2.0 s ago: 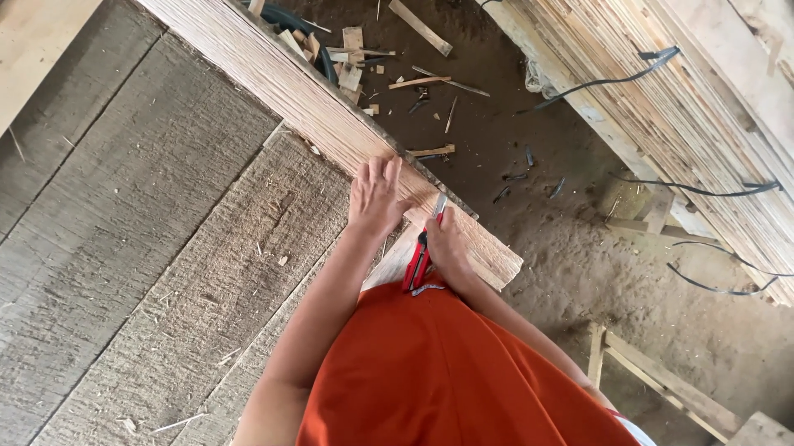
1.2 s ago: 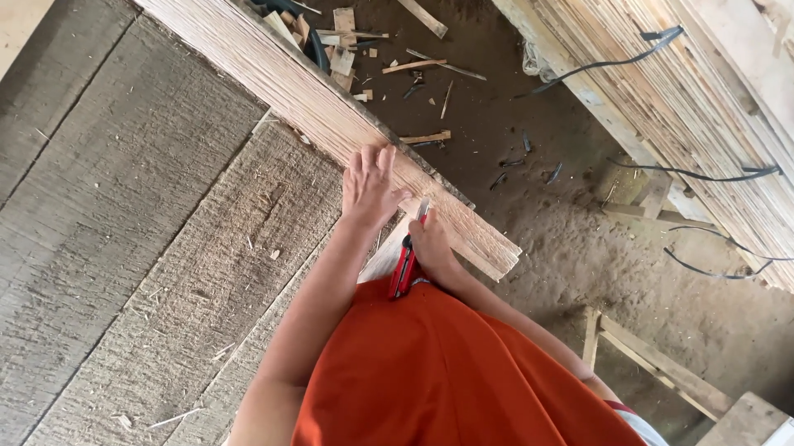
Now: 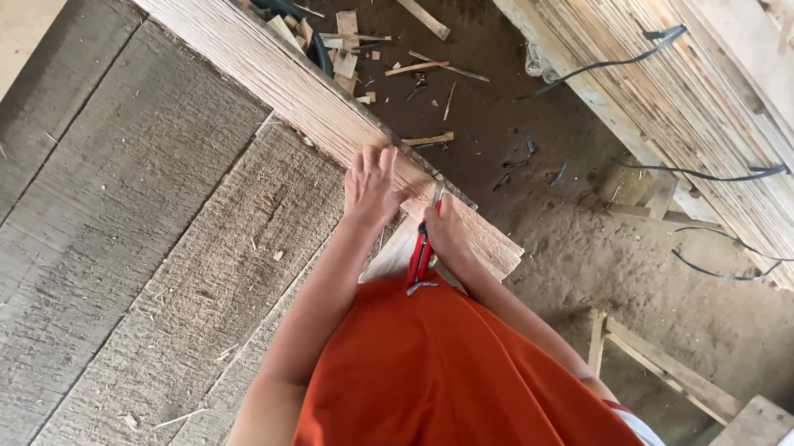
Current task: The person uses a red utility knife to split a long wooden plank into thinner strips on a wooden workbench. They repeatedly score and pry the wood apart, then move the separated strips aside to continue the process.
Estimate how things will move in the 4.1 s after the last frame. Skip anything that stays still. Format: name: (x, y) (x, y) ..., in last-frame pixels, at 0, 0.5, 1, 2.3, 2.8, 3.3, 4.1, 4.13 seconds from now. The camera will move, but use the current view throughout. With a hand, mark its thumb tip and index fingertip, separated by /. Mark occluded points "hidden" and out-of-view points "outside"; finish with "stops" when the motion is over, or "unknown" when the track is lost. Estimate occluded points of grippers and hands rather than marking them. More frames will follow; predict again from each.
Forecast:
red utility knife: (424, 239) (424, 240) (410, 257) (363, 240) (336, 259) (326, 258) (315, 258) (315, 259)
long pinkish wooden strip: (292, 84) (291, 87) (293, 86) (162, 276) (188, 338) stops
left hand: (408, 195)/(391, 154) (410, 197)/(391, 153) (405, 190)/(391, 153) (247, 243)/(244, 247) (265, 278)/(281, 280) (294, 265)/(258, 238) stops
right hand: (423, 211)/(429, 211) (421, 212)/(427, 213) (404, 231)/(410, 233) (360, 250)/(359, 229) (309, 254)/(315, 241) (300, 256)/(312, 246) (290, 255)/(300, 243) (289, 256)/(300, 243)

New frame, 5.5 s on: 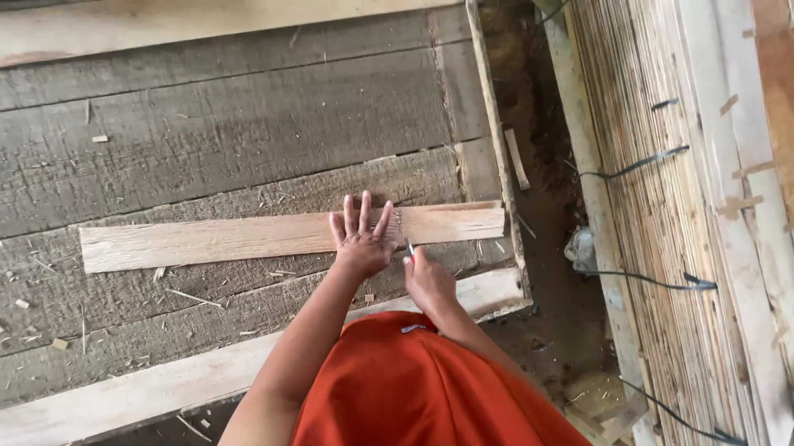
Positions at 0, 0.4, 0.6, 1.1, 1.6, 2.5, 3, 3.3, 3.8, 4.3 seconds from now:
right hand: (405, 260)/(412, 263) (400, 231)/(408, 234) (399, 233)/(407, 234) (401, 252)/(407, 253) (403, 267)/(410, 269) (400, 229)/(408, 230) (402, 253)/(411, 253) (406, 271)/(412, 273) (400, 227)/(407, 229) (400, 245)/(405, 244)

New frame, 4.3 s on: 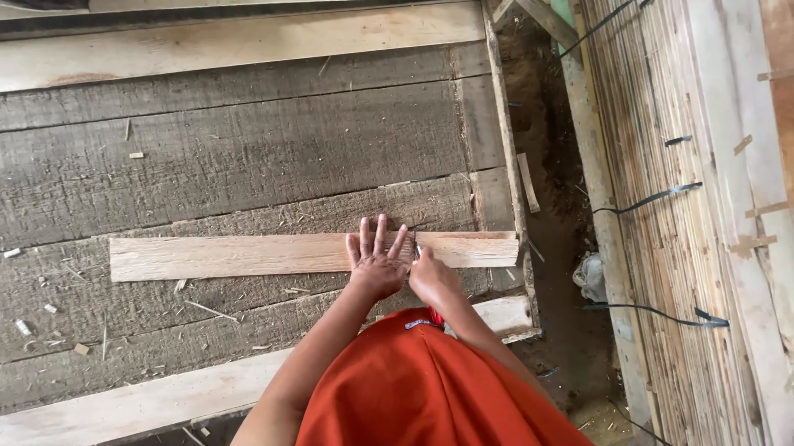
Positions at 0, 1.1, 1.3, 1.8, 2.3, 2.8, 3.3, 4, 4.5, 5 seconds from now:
red utility knife: (428, 285) (381, 310) stops
long pinkish wooden strip: (283, 254) (263, 253) (262, 255) (248, 251) (221, 235) (282, 225) (391, 128) (478, 171) (490, 166) (493, 154)
short pinkish wooden piece: hidden (471, 251) (466, 248) (389, 260) (390, 252) stops
left hand: (407, 266)/(405, 228) (347, 262)/(350, 256) (339, 259)/(343, 253) (297, 269)/(274, 263) (291, 262)/(269, 260) (321, 236)/(316, 207) (365, 208)/(363, 192) (445, 234)/(444, 211) (480, 220)/(480, 190) (487, 214)/(484, 183)
right hand: (413, 267)/(418, 266) (445, 260)/(444, 239) (433, 251)/(429, 253) (363, 268)/(361, 233) (362, 250)/(357, 242) (410, 215)/(407, 216) (357, 288)/(373, 231) (458, 248)/(488, 226) (478, 231)/(503, 214) (484, 225)/(507, 209)

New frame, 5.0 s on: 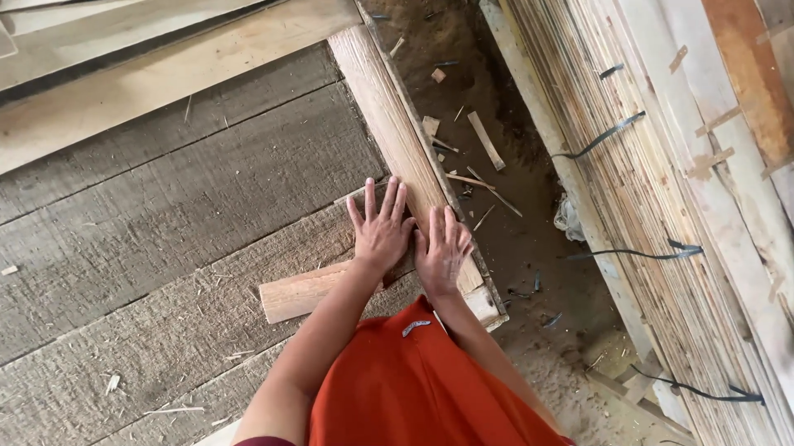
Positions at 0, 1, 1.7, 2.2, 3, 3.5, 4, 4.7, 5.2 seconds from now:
red utility knife: (330, 351) (330, 351) (330, 351) (330, 351) (319, 348) (356, 301) (228, 382) outside outside
long pinkish wooden strip: (403, 155) (406, 152) (407, 152) (412, 173) (412, 173) (412, 173) (412, 173) (412, 173) hidden
short pinkish wooden piece: (315, 290) (315, 290) (315, 290) (317, 294) (308, 308) (267, 350) outside outside outside
left hand: (414, 221)/(404, 187) (421, 227)/(405, 186) (419, 232)/(405, 187) (341, 245)/(349, 237) (303, 294)/(300, 272) (276, 321)/(278, 304) (156, 421)/(159, 411) outside outside
right hand: (417, 231)/(435, 209) (421, 234)/(432, 214) (427, 242)/(432, 219) (376, 279)/(372, 274) (323, 355)/(320, 338) (312, 288)/(326, 259) (180, 387)/(184, 368) outside outside

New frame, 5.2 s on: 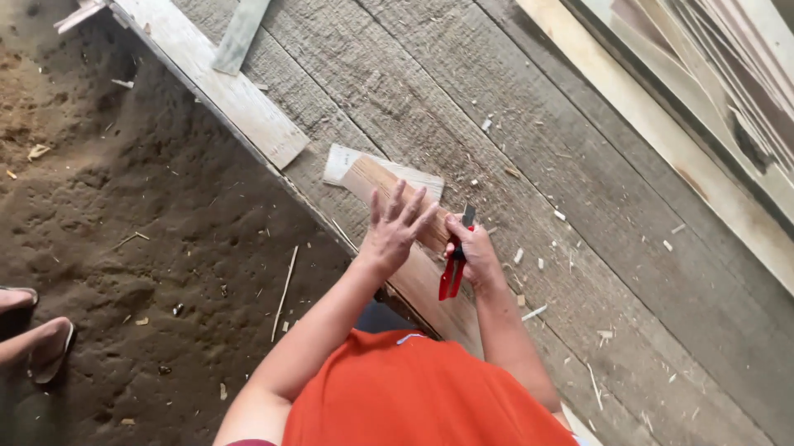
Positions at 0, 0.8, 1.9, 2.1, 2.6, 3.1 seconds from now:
red utility knife: (457, 254) (450, 216) (384, 240) (385, 251) (390, 246) (392, 231)
short pinkish wooden piece: (401, 204) (390, 129) (334, 168) (337, 173) (338, 176) (333, 170)
left hand: (403, 234)/(436, 207) (400, 164)/(427, 139) (363, 200)/(376, 173) stops
right hand: (446, 215)/(448, 221) (452, 168)/(447, 185) (371, 203)/(386, 208) (374, 215)/(386, 218) (375, 219)/(387, 225) (378, 208)/(389, 214)

